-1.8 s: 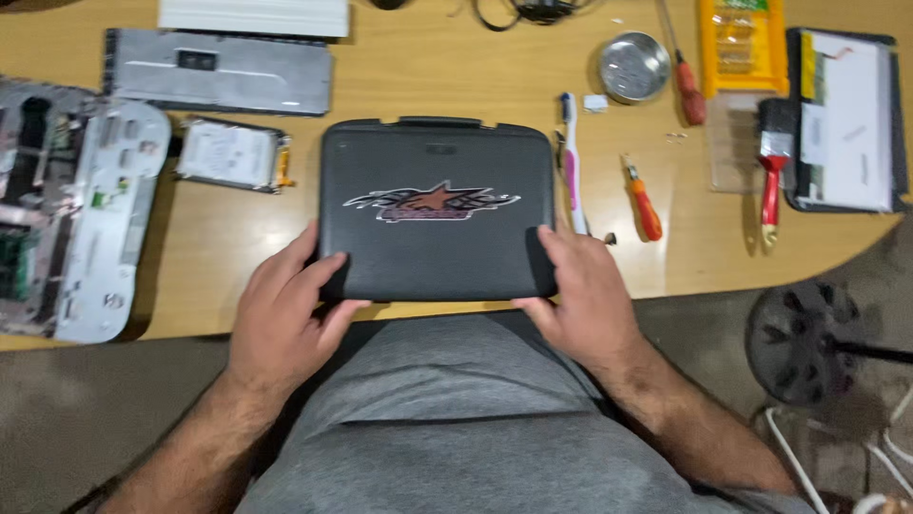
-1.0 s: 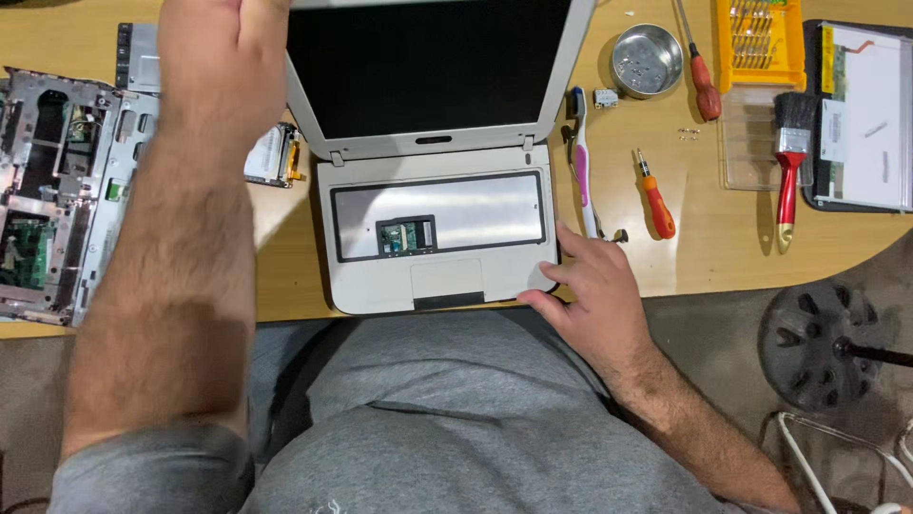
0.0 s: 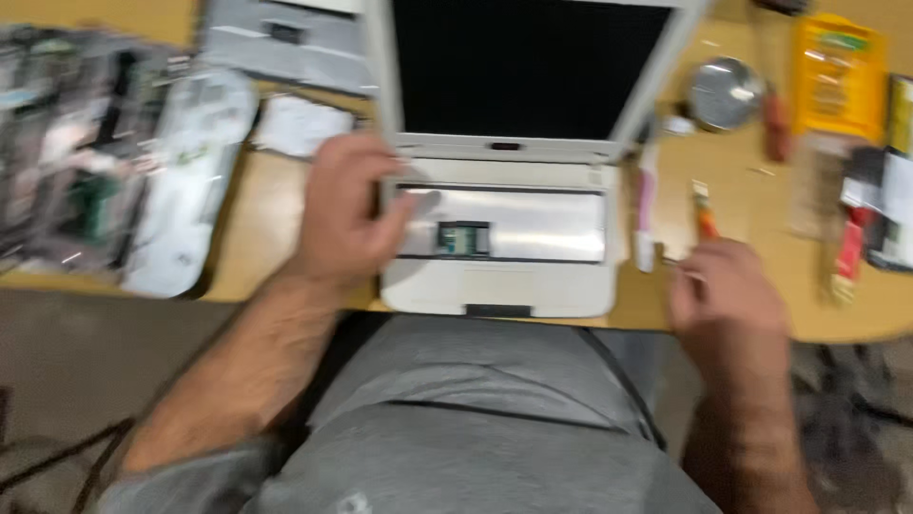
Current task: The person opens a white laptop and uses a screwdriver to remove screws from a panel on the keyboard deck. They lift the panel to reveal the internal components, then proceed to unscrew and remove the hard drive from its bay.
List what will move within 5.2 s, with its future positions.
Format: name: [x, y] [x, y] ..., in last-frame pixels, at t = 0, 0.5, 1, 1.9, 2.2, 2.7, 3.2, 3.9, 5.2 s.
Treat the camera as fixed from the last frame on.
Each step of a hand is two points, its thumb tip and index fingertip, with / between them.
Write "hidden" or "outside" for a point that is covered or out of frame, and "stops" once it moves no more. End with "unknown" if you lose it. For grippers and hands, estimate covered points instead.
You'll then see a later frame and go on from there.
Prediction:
small orange screwdriver: [705, 217] [705, 217] [705, 217] [705, 217] [705, 217] [705, 217] [705, 217] [705, 217] [655, 231]
thin dark cable: [674, 244] [686, 239] [756, 240] hidden hidden hidden hidden hidden hidden
left hand: [412, 191]/[402, 168] [414, 214]/[407, 215] [431, 230]/[428, 219] outside/[6, 176] outside [391, 289]/[395, 226] [438, 318]/[444, 234] [452, 293]/[451, 241] [508, 265]/[518, 239]
right hand: [682, 268]/[679, 269] [750, 274]/[747, 259] [836, 313]/[822, 311] [567, 332]/[558, 316] [598, 341]/[588, 332] [597, 300]/[607, 274] [570, 314]/[597, 254] [640, 262]/[656, 239] [671, 228]/[687, 202]

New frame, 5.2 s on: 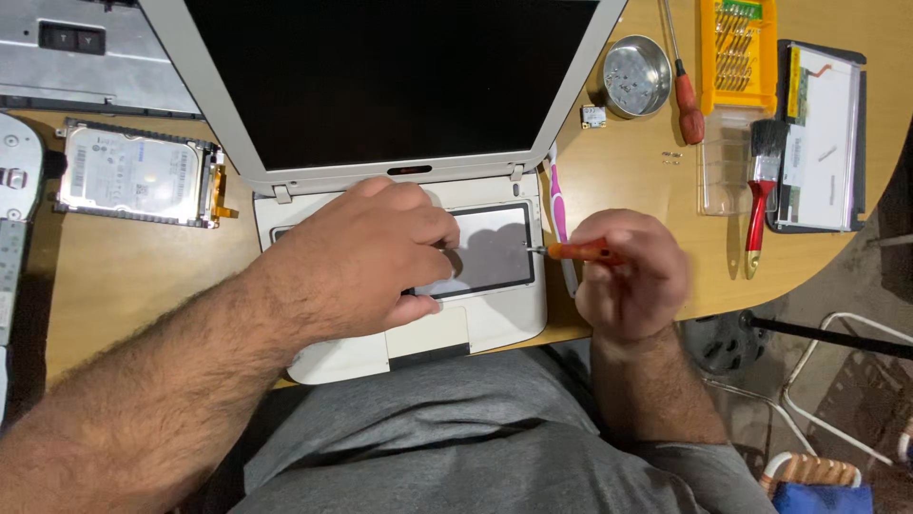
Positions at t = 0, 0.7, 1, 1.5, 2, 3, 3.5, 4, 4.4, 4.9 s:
small orange screwdriver: [582, 251] [563, 243] [565, 235] [549, 242] [562, 241] [563, 239] [561, 248] [559, 243] [561, 243] [552, 243]
right hand: [600, 260]/[615, 234] [580, 242]/[575, 231] [597, 235]/[578, 229] [572, 245]/[565, 242] [583, 248]/[579, 236] [600, 242]/[576, 239] [585, 285]/[578, 254] [565, 260]/[573, 253] [571, 258]/[577, 242] [563, 255]/[570, 248]

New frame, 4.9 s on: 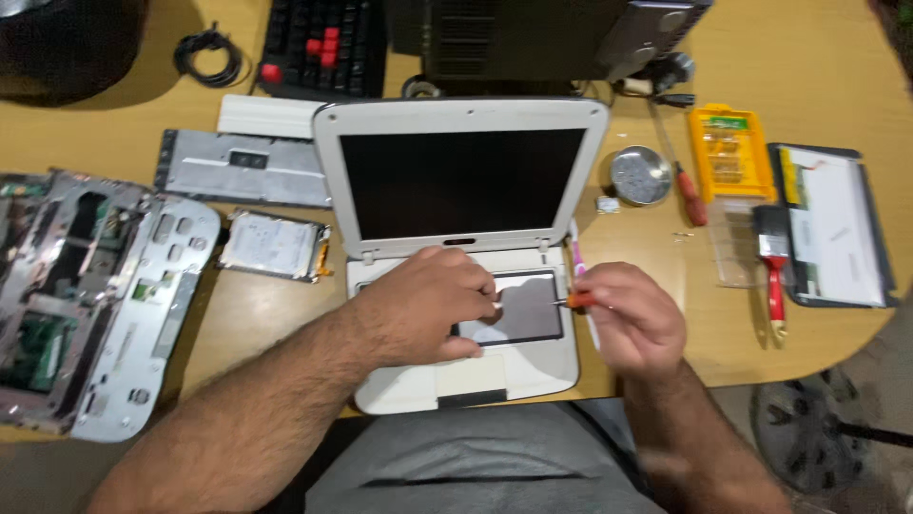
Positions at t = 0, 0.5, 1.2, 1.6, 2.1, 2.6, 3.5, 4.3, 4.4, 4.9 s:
small orange screwdriver: [581, 300] [580, 309] [588, 299] [583, 302] [618, 301] [627, 301] [634, 302] [610, 311] [607, 312] [592, 318]
left hand: [477, 356]/[488, 317] [483, 365]/[490, 324] [479, 359]/[492, 321] [491, 355]/[491, 317] [536, 291]/[530, 295] [552, 299]/[541, 299] [579, 300]/[575, 293] [541, 304]/[535, 265] [534, 299]/[525, 264] [541, 301]/[524, 273]
right hand: [588, 306]/[592, 297] [590, 312]/[595, 296] [600, 313]/[599, 298] [585, 311]/[594, 298] [637, 307]/[634, 295] [647, 307]/[645, 299] [654, 305]/[655, 298] [557, 301]/[559, 305] [551, 296]/[549, 300] [563, 300]/[558, 301]

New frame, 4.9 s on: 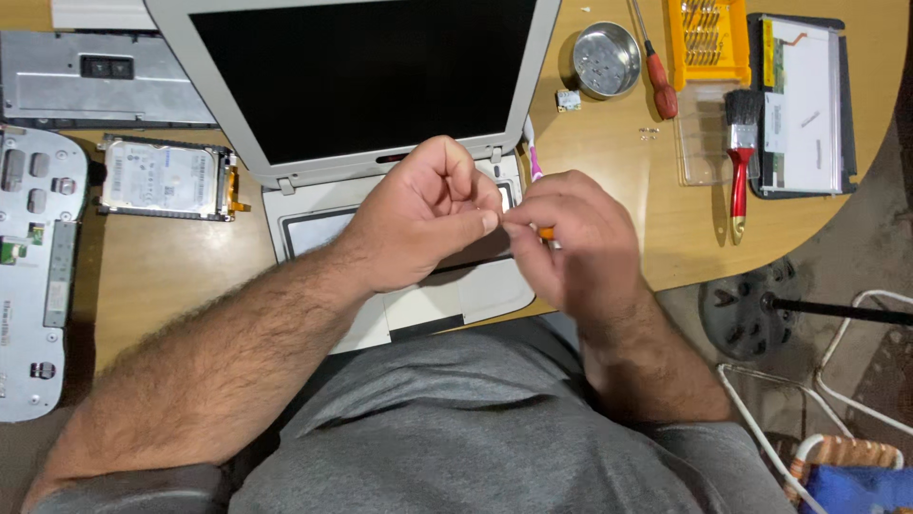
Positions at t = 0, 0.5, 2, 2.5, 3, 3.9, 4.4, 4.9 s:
small orange screwdriver: [546, 233] [699, 236] [557, 251] [569, 255] [547, 257] [566, 263] [561, 265] [572, 263]
silver metal panel with black border: [322, 233] [322, 233] [399, 287] [401, 277] [400, 278] [413, 275] stops
left hand: [490, 220]/[468, 189] [432, 272]/[429, 255] [375, 327]/[352, 324] [374, 324]/[363, 311] [381, 323]/[354, 324] [378, 333]/[356, 327] stops
right hand: [515, 215]/[509, 218] [695, 227]/[688, 234] [529, 240]/[519, 249] [526, 252]/[526, 262] [512, 266]/[509, 260] [528, 269]/[522, 240] [519, 271]/[516, 248] [529, 268]/[522, 248]

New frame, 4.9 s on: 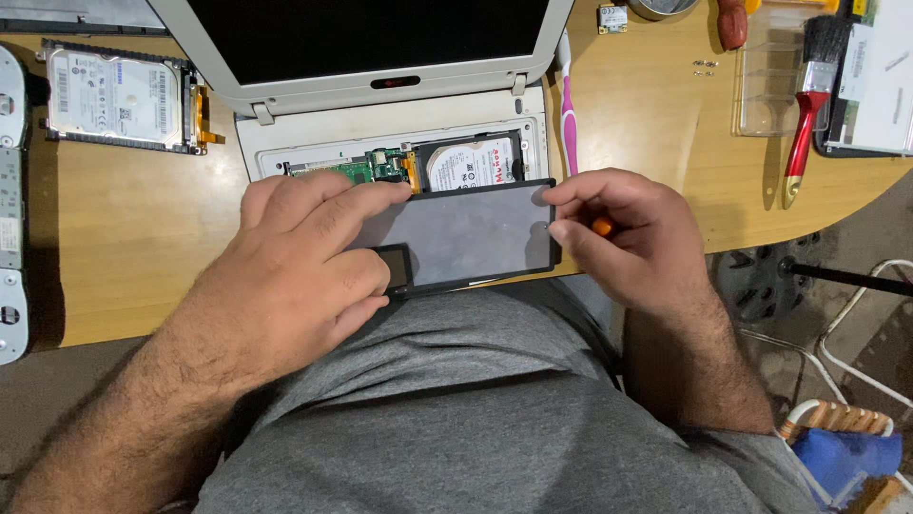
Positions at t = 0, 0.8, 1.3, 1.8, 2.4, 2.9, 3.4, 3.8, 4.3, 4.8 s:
small orange screwdriver: [602, 226] [676, 254] [834, 256] [774, 240] [865, 282] outside outside outside outside outside
silver metal panel with black border: [422, 238] [495, 245] [729, 154] [681, 143] [775, 130] outside outside outside outside outside
left hand: [379, 296]/[357, 289] [420, 321]/[418, 266] [356, 248]/[324, 214] [357, 232]/[337, 220] [356, 231]/[339, 221] [353, 230]/[338, 224] [354, 231]/[342, 222] [356, 237]/[342, 225] stops
right hand: [551, 228]/[545, 205] [622, 254]/[624, 202] [795, 235]/[808, 204] [735, 224]/[739, 192] [832, 239]/[887, 220] outside outside outside outside outside

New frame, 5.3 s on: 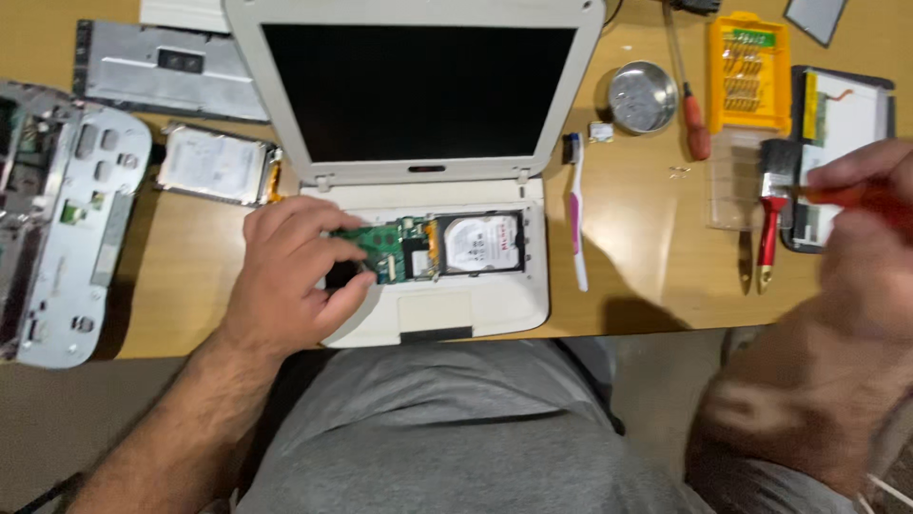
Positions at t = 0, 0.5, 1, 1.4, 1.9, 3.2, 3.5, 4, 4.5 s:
small orange screwdriver: [863, 197] hidden hidden hidden [521, 200] [571, 166] [609, 190] [586, 189] [549, 199]
left hand: [372, 272]/[360, 260] [269, 86]/[229, 18] [274, 22]/[249, 76] [271, 34]/[268, 79] [251, 152]/[247, 106] [335, 319]/[319, 270] [338, 313]/[317, 267] [372, 288]/[357, 260] [469, 282]/[455, 277]
right hand: [826, 232]/[825, 179] [471, 253]/[449, 225] [475, 320]/[483, 296] [470, 321]/[477, 298] [498, 214]/[500, 177] [610, 165]/[584, 148] [658, 180]/[630, 170] [582, 193]/[582, 170] [559, 212]/[557, 200]

